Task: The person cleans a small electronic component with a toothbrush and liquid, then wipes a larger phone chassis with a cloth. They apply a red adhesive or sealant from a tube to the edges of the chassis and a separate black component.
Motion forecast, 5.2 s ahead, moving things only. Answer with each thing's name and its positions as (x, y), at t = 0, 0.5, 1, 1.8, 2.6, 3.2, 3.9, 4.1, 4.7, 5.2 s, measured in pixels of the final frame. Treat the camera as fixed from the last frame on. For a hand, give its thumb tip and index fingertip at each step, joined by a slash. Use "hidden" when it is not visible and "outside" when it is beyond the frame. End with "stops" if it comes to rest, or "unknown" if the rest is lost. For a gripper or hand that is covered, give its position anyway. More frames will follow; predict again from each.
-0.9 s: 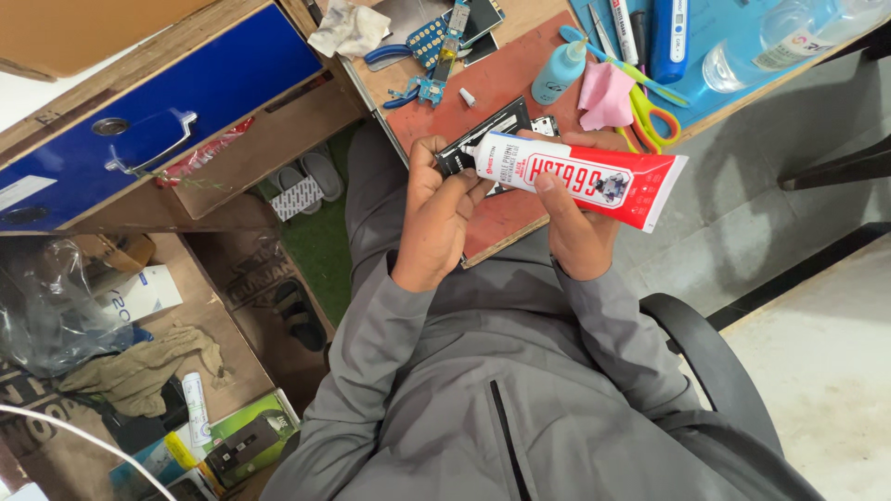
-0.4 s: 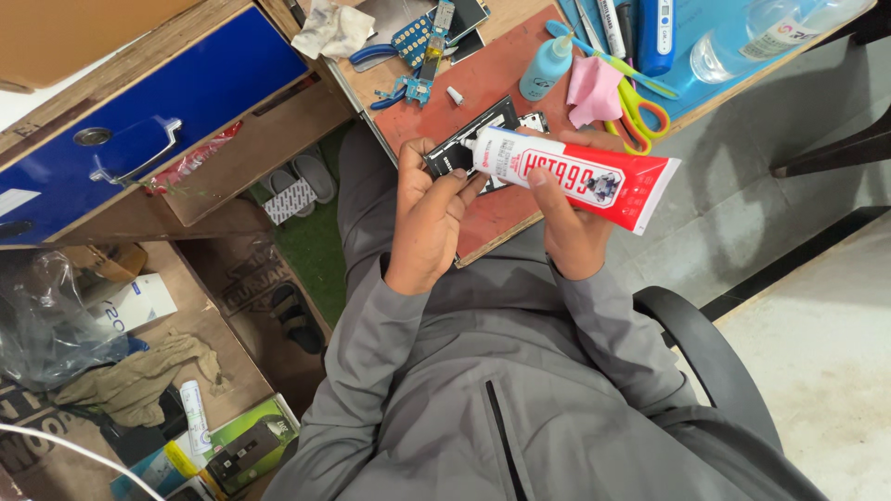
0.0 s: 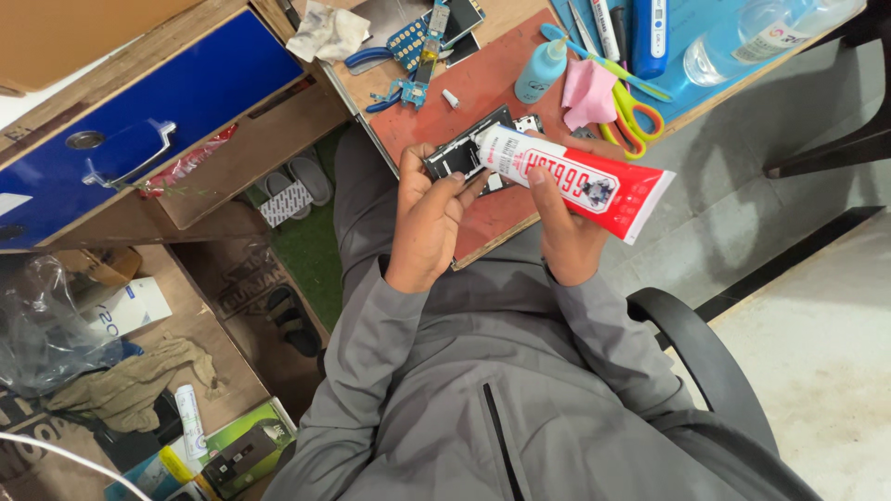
red and white adhesive tube: (572, 178) (590, 190) (583, 194) (566, 208) (632, 195) (645, 197) (620, 193) (595, 186) (586, 186) (585, 187)
flat black phone component: (466, 146) (465, 146) (467, 144) (472, 146) (447, 112) (482, 45) (476, 55) stops
small white tube cap: (450, 97) (450, 97) (450, 97) (450, 97) (450, 97) (450, 97) (464, 121) (490, 172) (485, 181) (487, 181)
left hand: (458, 178)/(438, 151) (453, 175)/(438, 151) (451, 173)/(437, 151) (448, 166)/(440, 148) (429, 116)/(422, 100) (446, 43)/(442, 45) (463, 124)/(467, 112) (493, 178)/(490, 160) (488, 190)/(489, 169) (490, 190)/(489, 169)
right hand: (537, 173)/(563, 143) (558, 187)/(583, 163) (553, 189)/(580, 164) (533, 205)/(561, 177) (612, 186)/(637, 165) (626, 189)/(645, 166) (620, 188)/(617, 164) (616, 182)/(592, 158) (613, 182)/(584, 159) (611, 181)/(581, 159)

